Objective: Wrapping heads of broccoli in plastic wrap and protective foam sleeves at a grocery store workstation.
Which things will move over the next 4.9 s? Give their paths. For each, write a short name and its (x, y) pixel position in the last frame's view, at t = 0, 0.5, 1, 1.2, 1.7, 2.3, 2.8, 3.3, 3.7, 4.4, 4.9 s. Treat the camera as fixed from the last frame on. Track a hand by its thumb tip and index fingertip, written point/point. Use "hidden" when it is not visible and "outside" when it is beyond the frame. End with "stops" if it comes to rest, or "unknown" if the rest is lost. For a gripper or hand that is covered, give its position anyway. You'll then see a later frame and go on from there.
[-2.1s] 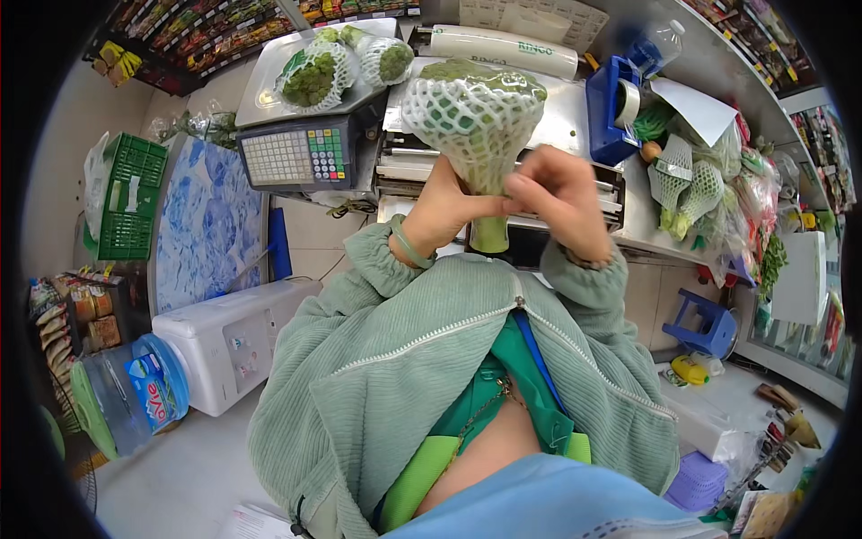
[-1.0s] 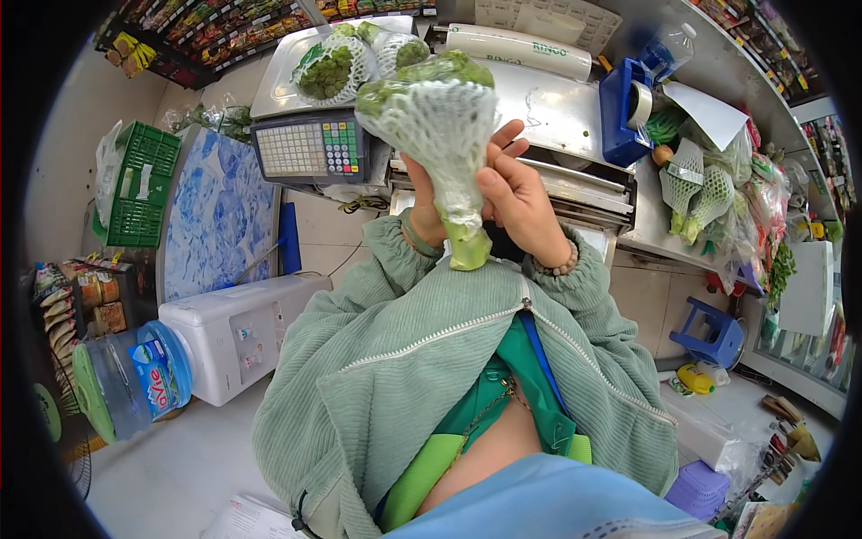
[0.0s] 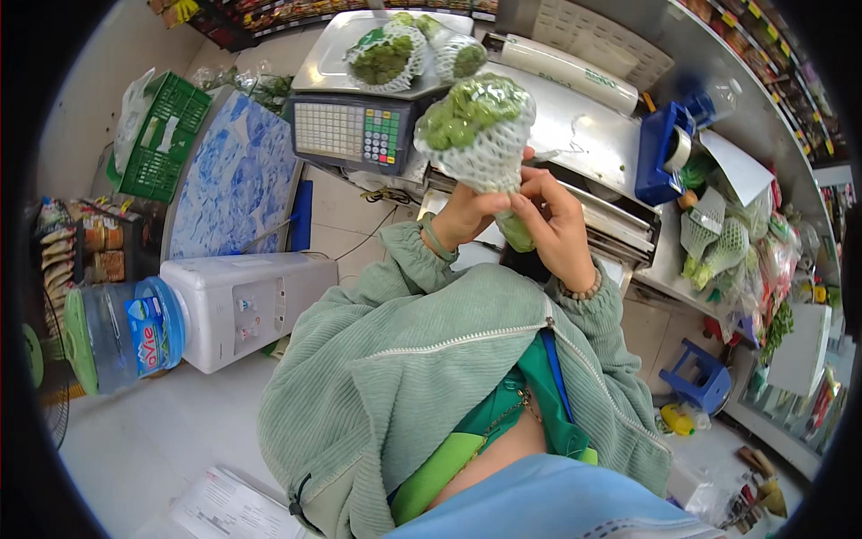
broccoli in white foam net and plastic wrap: (482, 141) (284, 47) (343, 40) stops
scrap of clear plastic wrap: (563, 152) (563, 152) (563, 152) (563, 152) (546, 182) (539, 232) (523, 237) (531, 245) (525, 251) (705, 254) hidden
left hand: (501, 193)/(520, 146) (310, 51)/(301, 50) (341, 62)/(336, 55) (339, 62)/(333, 56) (375, 93)/(368, 86) (528, 243)/(538, 236) (515, 238)/(525, 235) (508, 257)/(514, 255) (505, 261)/(508, 257) (518, 239)/(528, 234) (521, 252)/(525, 242)
right hand: (518, 200)/(520, 196) (512, 234)/(515, 211) (527, 224)/(531, 208) (569, 174)/(572, 161) (543, 206)/(548, 210) (530, 287)/(535, 282) (561, 213)/(561, 207) (558, 249)/(557, 245) (543, 261)/(543, 256) (710, 247)/(706, 246) (699, 218)/(722, 231)

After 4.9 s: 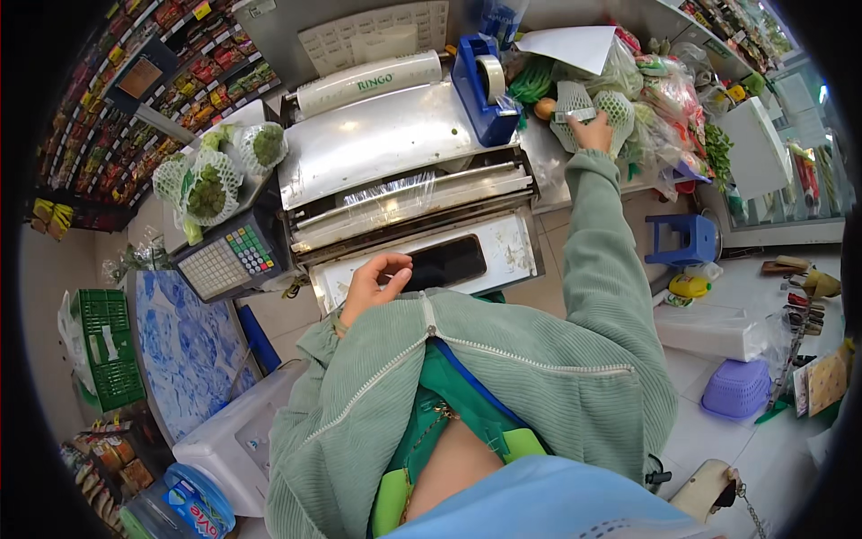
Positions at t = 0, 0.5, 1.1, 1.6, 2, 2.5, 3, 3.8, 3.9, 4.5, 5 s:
broccoli in white foam net: (572, 113) (594, 102) (387, 127) (364, 143) (392, 129) (383, 124) (362, 139) (368, 142) (366, 144) (373, 142) (374, 141)
left hand: (407, 273)/(407, 262) (378, 243)/(383, 232) (344, 153)/(344, 131) (361, 152)/(339, 107) (375, 162)/(325, 101) (361, 172)/(351, 108) (342, 155)/(331, 112) (353, 155)/(342, 163) (340, 160)/(337, 167) (347, 161)/(347, 151) (354, 213)/(367, 206)
right hand: (571, 118)/(601, 112) (593, 116)/(620, 113) (425, 153)/(422, 69) (389, 142)/(359, 108) (442, 147)/(424, 97) (428, 145)/(403, 90) (402, 132)/(389, 104) (390, 141)/(373, 117) (390, 143)/(373, 115) (406, 146)/(390, 118) (437, 185)/(428, 185)

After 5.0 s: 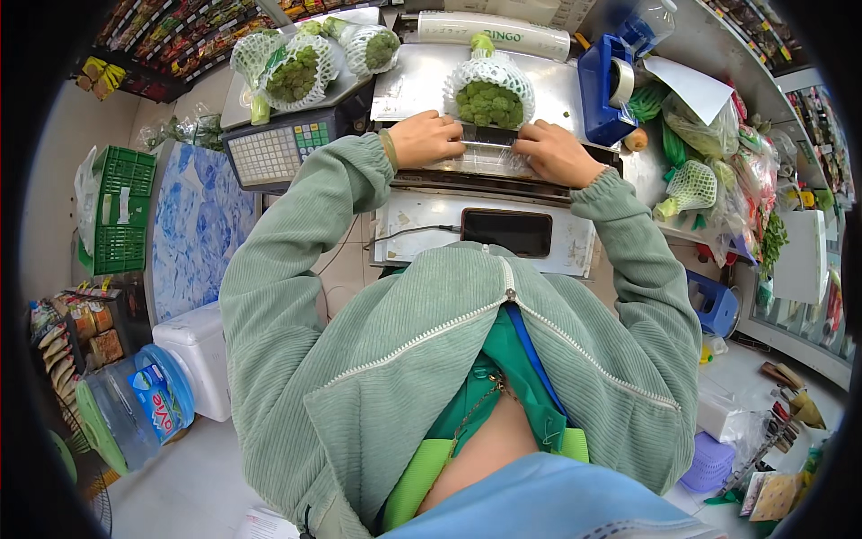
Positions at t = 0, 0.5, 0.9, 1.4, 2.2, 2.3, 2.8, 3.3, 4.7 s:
broccoli in white foam net: (489, 90) (489, 90) (489, 90) (489, 86) (516, 204) (510, 273) (509, 241) (506, 225) (461, 182)
sheet of clear plastic wrap: (490, 156) (488, 183) (492, 57) (489, 91) (514, 195) (507, 248) (508, 231) (504, 224) (464, 183)
left hand: (440, 149)/(456, 148) (409, 211)/(412, 211) (417, 14)/(432, 19) (483, 105)/(470, 64) (507, 189)/(492, 157) (501, 241)/(493, 212) (474, 208)/(486, 214) (457, 269)/(453, 242) (458, 219)/(462, 180)
right hand: (534, 156)/(525, 152) (567, 224)/(568, 221) (578, 24)/(571, 21) (504, 106)/(503, 69) (547, 215)/(554, 184) (554, 266)/(562, 236) (554, 223)/(538, 210) (552, 208)/(535, 206) (472, 187)/(486, 164)

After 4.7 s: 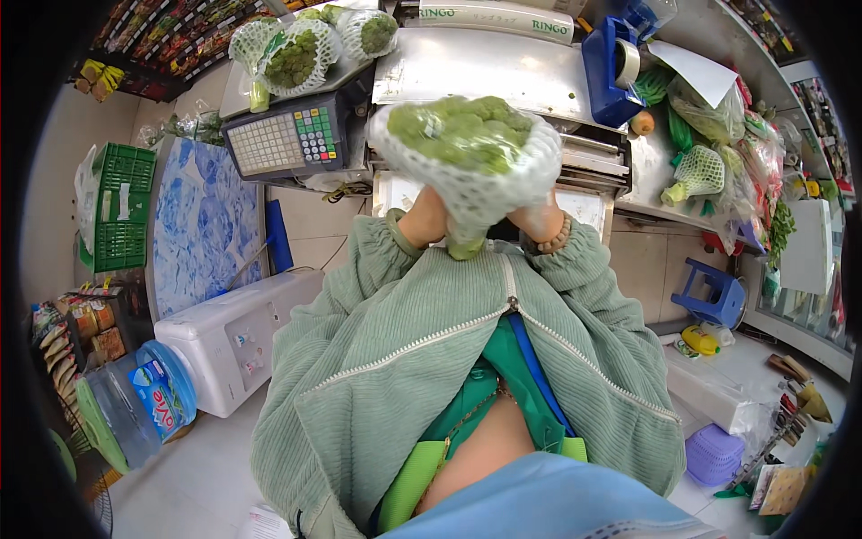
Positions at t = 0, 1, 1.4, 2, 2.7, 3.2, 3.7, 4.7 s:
broccoli in white foam net: (466, 159) (404, 157) (339, 163) (384, 146) (413, 180) (459, 216) (501, 210) (504, 50)
sheet of clear plastic wrap: (469, 162) (420, 155) (349, 164) (412, 151) (427, 180) (465, 206) (496, 205) (505, 59)
left hand: (463, 200)/(466, 162) (354, 151)/(407, 120) (311, 183)/(324, 149) (387, 178)/(402, 128) (375, 208)/(417, 165) (410, 230)/(421, 197) (477, 151)/(473, 119) (456, 127)/(445, 89)
right hand: (478, 163)/(492, 140) (558, 133)/(536, 133) (599, 142)/(585, 139) (526, 201)/(540, 187) (563, 189)/(540, 198) (579, 129)/(557, 118) (529, 149)/(487, 135) (531, 119)/(516, 86)

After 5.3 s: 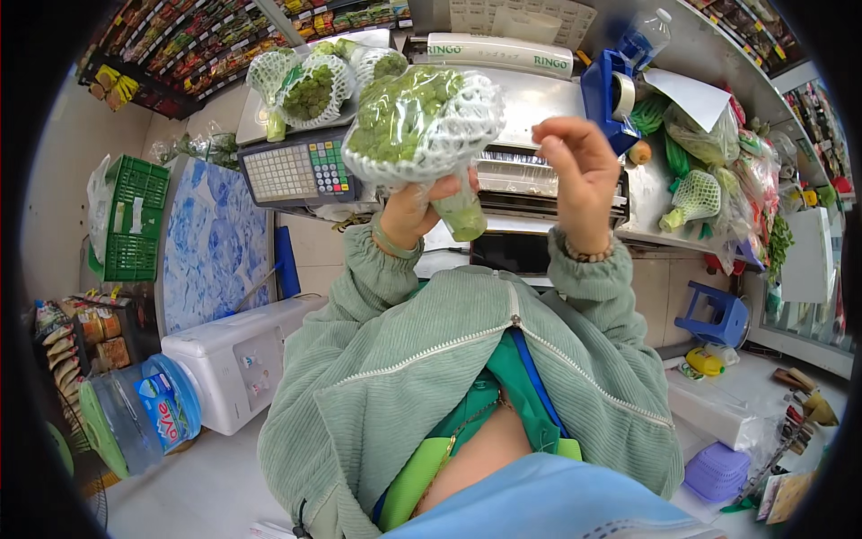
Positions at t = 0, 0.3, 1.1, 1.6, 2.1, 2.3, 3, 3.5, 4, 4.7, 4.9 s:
broccoli in white foam net: (427, 137) (435, 146) (425, 177) (378, 177) (389, 175) (390, 188) (443, 197) (421, 127) (420, 122) (457, 137) (462, 135)
sheet of clear plastic wrap: (427, 137) (437, 145) (442, 171) (397, 172) (422, 169) (415, 181) (443, 195) (424, 131) (420, 125) (458, 141) (462, 139)
left hand: (455, 188)/(466, 147) (458, 202)/(463, 150) (341, 175)/(378, 141) (326, 200)/(364, 146) (335, 173)/(389, 142) (347, 189)/(387, 148) (372, 184)/(421, 144) (456, 147)/(450, 124) (472, 162)/(454, 127) (464, 168)/(472, 135) (445, 149)/(469, 130)
right hand: (538, 145)/(537, 129) (529, 127)/(527, 110) (566, 136)/(535, 118) (534, 149)/(520, 133) (575, 147)/(549, 159) (550, 133)/(529, 159) (457, 165)/(452, 158) (479, 168)/(476, 151) (481, 172)/(483, 152) (498, 155)/(497, 159) (499, 156)/(500, 158)

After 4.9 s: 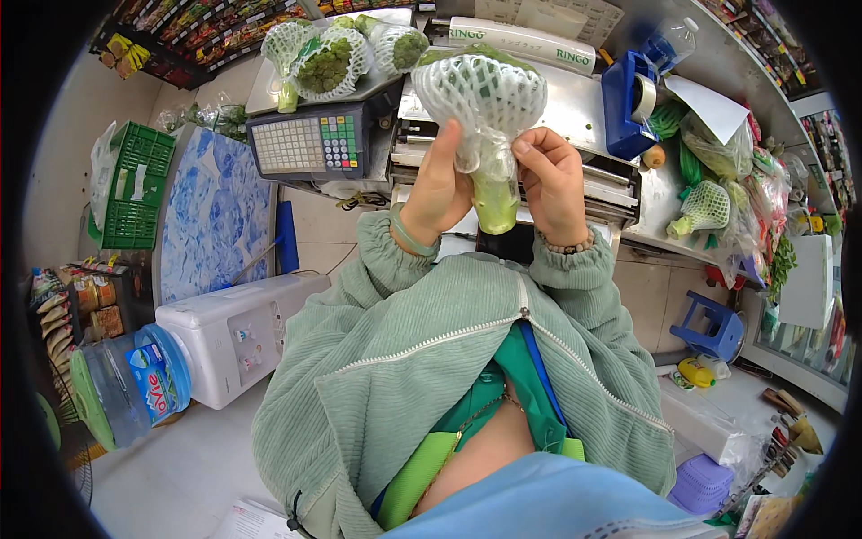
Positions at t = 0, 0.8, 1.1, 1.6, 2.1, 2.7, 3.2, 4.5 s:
broccoli in white foam net: (482, 119) (463, 106) (463, 104) (473, 115) (457, 123) (478, 125) (469, 120) (491, 136)
sheet of clear plastic wrap: (482, 123) (463, 110) (466, 110) (476, 118) (456, 125) (478, 128) (469, 123) (491, 138)
left hand: (465, 131)/(490, 115) (511, 158)/(449, 102) (505, 154)/(440, 104) (511, 172)/(474, 119) (503, 151)/(482, 115) (502, 164)/(505, 142) (510, 164)/(495, 127) (451, 143)/(536, 159)
right hand: (519, 143)/(519, 145) (492, 164)/(502, 157) (512, 154)/(513, 149) (541, 132)/(540, 134) (502, 136)/(505, 137) (655, 118)/(648, 120) (613, 178)/(607, 187) (516, 148)/(528, 106)

